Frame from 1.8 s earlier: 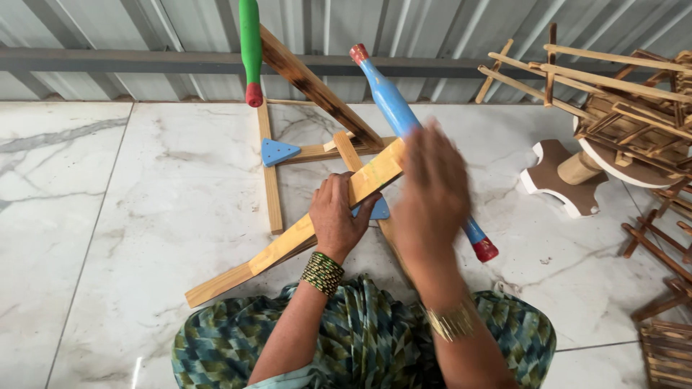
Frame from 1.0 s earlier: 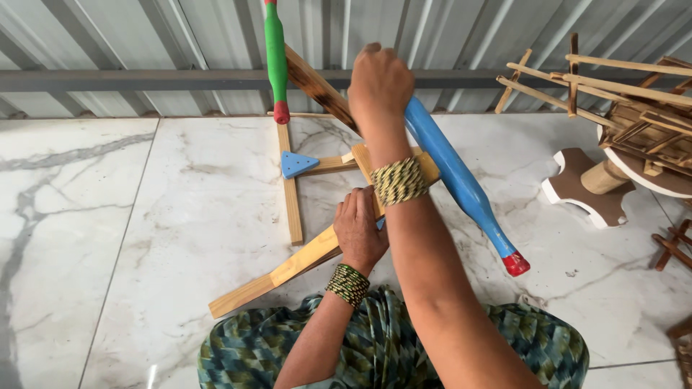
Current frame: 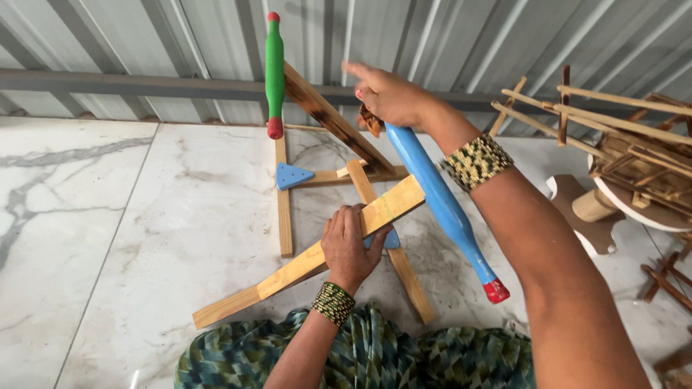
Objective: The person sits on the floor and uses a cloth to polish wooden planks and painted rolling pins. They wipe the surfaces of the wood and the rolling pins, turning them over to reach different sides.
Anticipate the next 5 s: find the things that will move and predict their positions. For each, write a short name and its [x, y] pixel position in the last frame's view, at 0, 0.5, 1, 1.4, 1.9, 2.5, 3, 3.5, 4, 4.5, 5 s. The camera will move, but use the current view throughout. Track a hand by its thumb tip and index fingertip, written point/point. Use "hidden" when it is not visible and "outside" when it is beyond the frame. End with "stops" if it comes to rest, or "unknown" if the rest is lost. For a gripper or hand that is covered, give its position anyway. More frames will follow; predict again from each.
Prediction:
small orange cloth: [370, 119] [371, 111] [373, 103] [412, 165] [486, 282] [450, 218] [447, 175] [444, 125] [379, 130] [372, 144] [428, 234]
left hand: [391, 228]/[363, 208] [390, 230]/[362, 210] [392, 231]/[363, 210] [389, 229]/[361, 210] [383, 225]/[356, 206] [384, 226]/[356, 207] [393, 177]/[363, 133] [386, 134]/[395, 138] [390, 140]/[395, 138] [386, 140]/[393, 131] [373, 135]/[392, 125]
right hand: [362, 94]/[347, 68] [424, 194]/[407, 148] [365, 80]/[348, 85] [430, 209]/[395, 174] [472, 237]/[445, 196] [454, 242]/[427, 214] [407, 164]/[383, 137] [425, 160]/[412, 121] [403, 135]/[382, 111] [398, 147]/[370, 125] [442, 254]/[419, 214]

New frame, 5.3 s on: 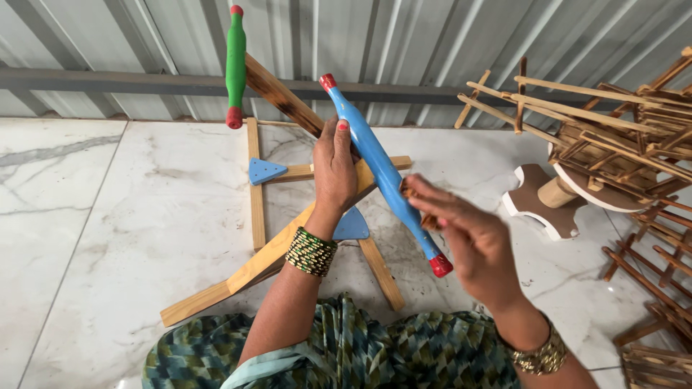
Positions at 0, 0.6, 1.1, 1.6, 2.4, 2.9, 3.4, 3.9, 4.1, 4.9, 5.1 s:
small orange cloth: [418, 205] [432, 257] [443, 266] [395, 230] [322, 174] [378, 173] [374, 161] [358, 121] [359, 135] [330, 84] [327, 76]
left hand: [341, 120]/[354, 115] [344, 121]/[353, 116] [335, 133]/[354, 132] [303, 165]/[353, 176] [346, 208]/[335, 179] [359, 198]/[357, 160] [362, 174]/[367, 159] [350, 132]/[358, 121] [354, 144]/[361, 131] [321, 93]/[324, 93] [324, 88]/[332, 84]
right hand: [429, 222]/[404, 198] [447, 240]/[420, 227] [443, 281]/[433, 253] [365, 181]/[364, 146] [333, 188]/[336, 143] [399, 232]/[391, 186] [392, 243]/[381, 198] [390, 247]/[378, 203] [388, 246]/[378, 202] [392, 251]/[378, 214] [392, 253]/[376, 214]

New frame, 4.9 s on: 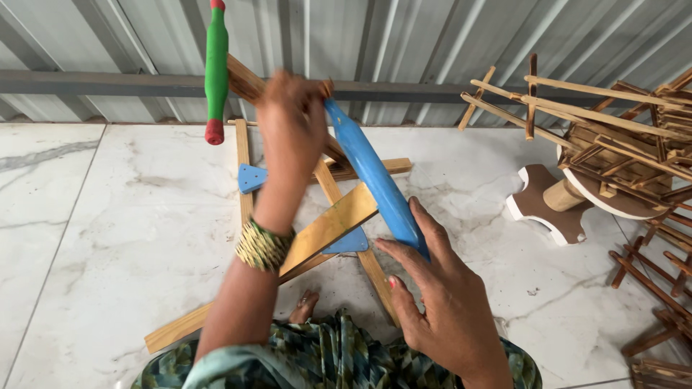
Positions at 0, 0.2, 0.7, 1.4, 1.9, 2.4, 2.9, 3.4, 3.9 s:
small orange cloth: [323, 90] [320, 79] [318, 117] [395, 204] [317, 94] [436, 284] [423, 274] [406, 250] [425, 289]
left hand: [313, 100]/[317, 101] [317, 92]/[326, 88] [325, 125]/[323, 120] [358, 185]/[352, 165] [366, 185]/[363, 182] [361, 182]/[357, 181] [349, 178]/[351, 196] stops
right hand: [396, 281]/[380, 240] [397, 283]/[378, 240] [398, 280]/[381, 239] [418, 213]/[406, 188] [340, 108]/[335, 100] [440, 268]/[431, 259] [431, 260]/[424, 256] [417, 241]/[409, 237] [435, 275]/[424, 269]

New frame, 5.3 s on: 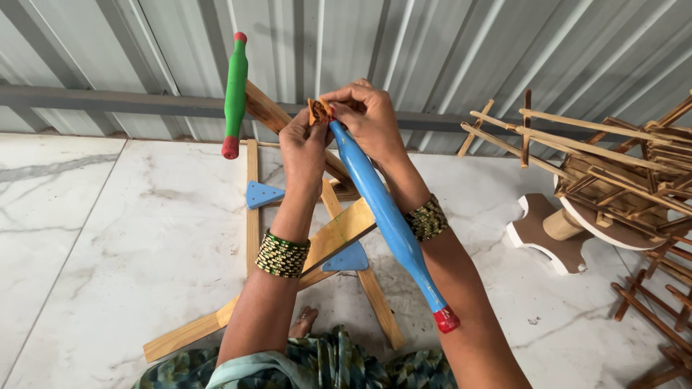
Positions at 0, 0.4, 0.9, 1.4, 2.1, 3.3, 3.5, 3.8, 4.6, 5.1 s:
small orange cloth: [319, 110] [349, 122] [406, 266] [409, 283] [336, 111] [305, 278] [335, 227] [305, 254] [306, 242] [307, 235]
left hand: [325, 115]/[331, 107] [336, 128]/[322, 99] [349, 129]/[319, 96] [373, 157]/[333, 133] [367, 183]/[328, 143] [350, 199]/[360, 202] [352, 207]/[362, 209] [334, 208]/[351, 212] [286, 213]/[324, 211] [310, 232]/[318, 228]
right hand: [333, 111]/[325, 105] [362, 149]/[358, 129] [422, 264]/[417, 257] [428, 271]/[424, 269] [354, 121]/[345, 115] [327, 267]/[324, 262] [355, 245]/[349, 239] [327, 256]/[318, 245] [316, 263]/[307, 241] [309, 264]/[301, 255]

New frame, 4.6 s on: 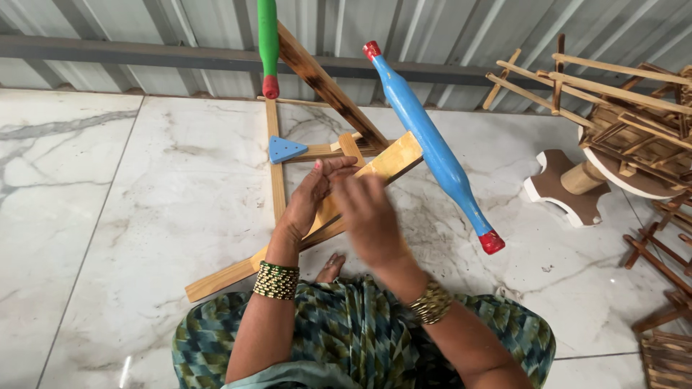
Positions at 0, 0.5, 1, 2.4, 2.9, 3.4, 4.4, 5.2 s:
small orange cloth: [341, 185] [341, 178] hidden [321, 230] [381, 163] [455, 192] [425, 141] [381, 96]
left hand: [320, 159]/[354, 159] [337, 182]/[343, 179] [327, 170]/[350, 187] [338, 177]/[350, 192] [339, 178]/[353, 188] [342, 178]/[342, 195] [418, 148]/[399, 144] [402, 144]/[398, 143]
right hand: [350, 206]/[342, 184] [343, 207]/[336, 197] [348, 199]/[344, 184] [333, 231]/[331, 227] [391, 177]/[388, 169] [461, 198]/[455, 184] [447, 145]/[438, 138] [392, 90]/[381, 92]

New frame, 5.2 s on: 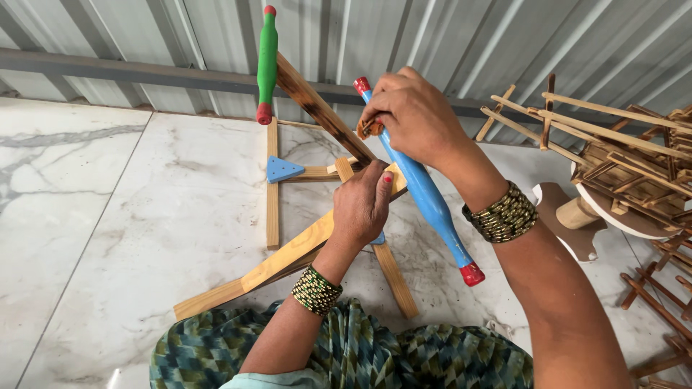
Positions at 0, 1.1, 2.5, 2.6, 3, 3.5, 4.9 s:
small orange cloth: [370, 126] [381, 127] [361, 91] [364, 96] [358, 91] [450, 212] [450, 273]
right hand: [381, 122]/[370, 122] [392, 131]/[380, 128] [374, 82]/[356, 76] [384, 96]/[362, 87] [366, 84]/[347, 76] [453, 211]/[439, 191] [454, 285]/[457, 262]

